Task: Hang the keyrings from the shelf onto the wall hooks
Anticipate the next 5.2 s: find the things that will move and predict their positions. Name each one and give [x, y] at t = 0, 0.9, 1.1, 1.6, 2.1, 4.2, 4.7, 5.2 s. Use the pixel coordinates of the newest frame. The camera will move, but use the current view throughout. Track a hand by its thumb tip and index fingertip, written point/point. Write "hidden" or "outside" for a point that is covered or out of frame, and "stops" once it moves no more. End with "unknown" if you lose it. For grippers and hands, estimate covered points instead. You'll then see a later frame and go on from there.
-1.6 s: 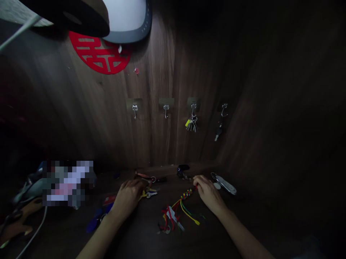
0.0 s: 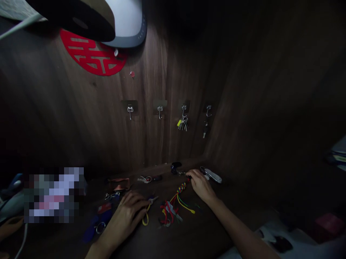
dark blue fob keyring: [176, 168] [176, 168] [176, 168] [176, 168] [177, 169] [211, 123] stops
key with yellow cord: [148, 211] [154, 200] [155, 198] [140, 191] stops
left hand: [147, 211]/[153, 204] [164, 227]/[167, 225] [159, 221]/[157, 222] [145, 209]/[143, 211] [142, 209]/[141, 212] unknown
right hand: [194, 179]/[185, 177] [193, 180]/[187, 183] [193, 180]/[187, 184] [192, 180]/[187, 184] [186, 172]/[178, 168] [213, 113]/[212, 115] [213, 120]/[210, 121] [209, 146]/[206, 145]

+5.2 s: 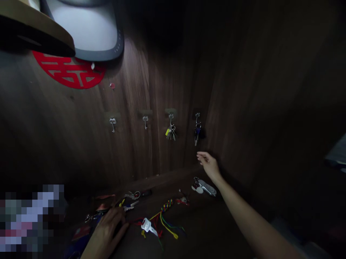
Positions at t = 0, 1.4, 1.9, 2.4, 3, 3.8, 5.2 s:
silver charm keyring: [205, 187] [167, 199] [168, 201] [168, 202] [169, 198] [168, 201] [200, 157]
left hand: [127, 225]/[127, 223] [126, 223]/[129, 222] [156, 204]/[160, 197] [157, 202]/[162, 200] [159, 197]/[158, 199] [161, 199]/[160, 192] [157, 192]/[156, 191]
right hand: [199, 155]/[196, 154] [167, 204]/[163, 196] [169, 208]/[163, 200] [170, 207]/[163, 200] [169, 201]/[165, 195] [172, 195]/[166, 190] [203, 143]/[202, 146]

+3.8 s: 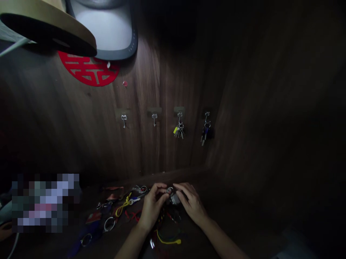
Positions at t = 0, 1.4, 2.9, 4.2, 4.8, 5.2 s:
silver charm keyring: [175, 197] [209, 156] [205, 137] stops
multicolored braided cord keyring: [161, 221] [161, 221] [161, 221] [157, 205] [150, 212] [145, 216]
left hand: [168, 194]/[166, 188] [164, 187]/[163, 186] [165, 187]/[165, 188] [136, 185]/[137, 183] [152, 217]/[159, 212] [151, 216]/[158, 212]
right hand: [179, 192]/[173, 186] [213, 142]/[211, 145] [211, 139]/[210, 136] [164, 203]/[159, 201] [159, 188]/[156, 186] [156, 188]/[154, 189]

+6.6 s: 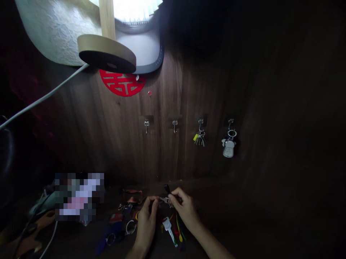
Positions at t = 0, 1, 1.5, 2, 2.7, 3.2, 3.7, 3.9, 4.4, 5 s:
black strap keyring: [168, 194] [175, 141] [174, 144] stops
left hand: [158, 200]/[159, 202] [158, 199]/[160, 205] [159, 200]/[160, 205] [156, 199]/[158, 202] [147, 199]/[148, 196] [156, 208]/[162, 200] [164, 212]/[167, 211] [163, 208]/[165, 211] [160, 204]/[161, 208] [160, 203]/[162, 207]
right hand: [170, 195]/[171, 200] [177, 139]/[179, 144] [175, 146]/[176, 148] [177, 172]/[175, 173] [173, 201]/[169, 200] [170, 200]/[169, 204] [168, 196]/[167, 200] [170, 193]/[169, 194] [164, 205]/[162, 205] [169, 191]/[167, 196]

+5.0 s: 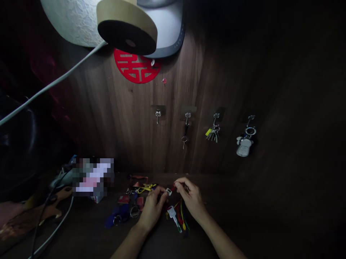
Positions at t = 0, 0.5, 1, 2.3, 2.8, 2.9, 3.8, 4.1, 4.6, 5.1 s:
key with short red loop: [172, 190] [181, 169] [190, 134] [186, 135] stops
multicolored braided cord keyring: [182, 216] [182, 216] [182, 216] [182, 216] [182, 216] [182, 216] [196, 187] [199, 188] [186, 189] [182, 194]
large silver key on red cord: [173, 215] [173, 215] [173, 215] [173, 215] [173, 215] [173, 215] [180, 197] [174, 193] stops
left hand: [167, 192]/[168, 196] [166, 194]/[168, 191] [167, 196]/[170, 194] [167, 196]/[170, 196] [167, 197]/[170, 197] [168, 197]/[171, 197] [167, 203]/[173, 200] [167, 199]/[170, 191] [168, 192]/[169, 198] [166, 189]/[173, 197]
right hand: [177, 183]/[175, 187] [181, 161]/[180, 164] [190, 126]/[189, 130] [188, 136]/[186, 135] [186, 175]/[182, 175] [185, 184]/[181, 185] [200, 184]/[198, 181] [197, 183]/[200, 182] [190, 183]/[190, 183] [185, 193]/[180, 183]

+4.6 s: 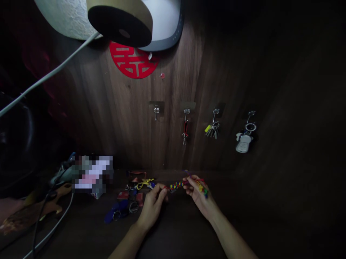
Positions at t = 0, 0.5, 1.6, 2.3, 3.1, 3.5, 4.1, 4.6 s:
multicolored braided cord keyring: [183, 185] [176, 189] [191, 174] [188, 165] [191, 114] [194, 121] [188, 133] [187, 136]
left hand: [166, 188]/[167, 194] [164, 185]/[171, 193] [172, 196]/[176, 191] [165, 189]/[163, 181] [167, 190]/[165, 186] stops
right hand: [189, 179]/[189, 180] [183, 188]/[179, 179] [195, 177]/[194, 173] [191, 165]/[190, 161] [192, 113]/[193, 112] [197, 121]/[201, 122] [189, 140]/[190, 140] [191, 154]/[190, 152]

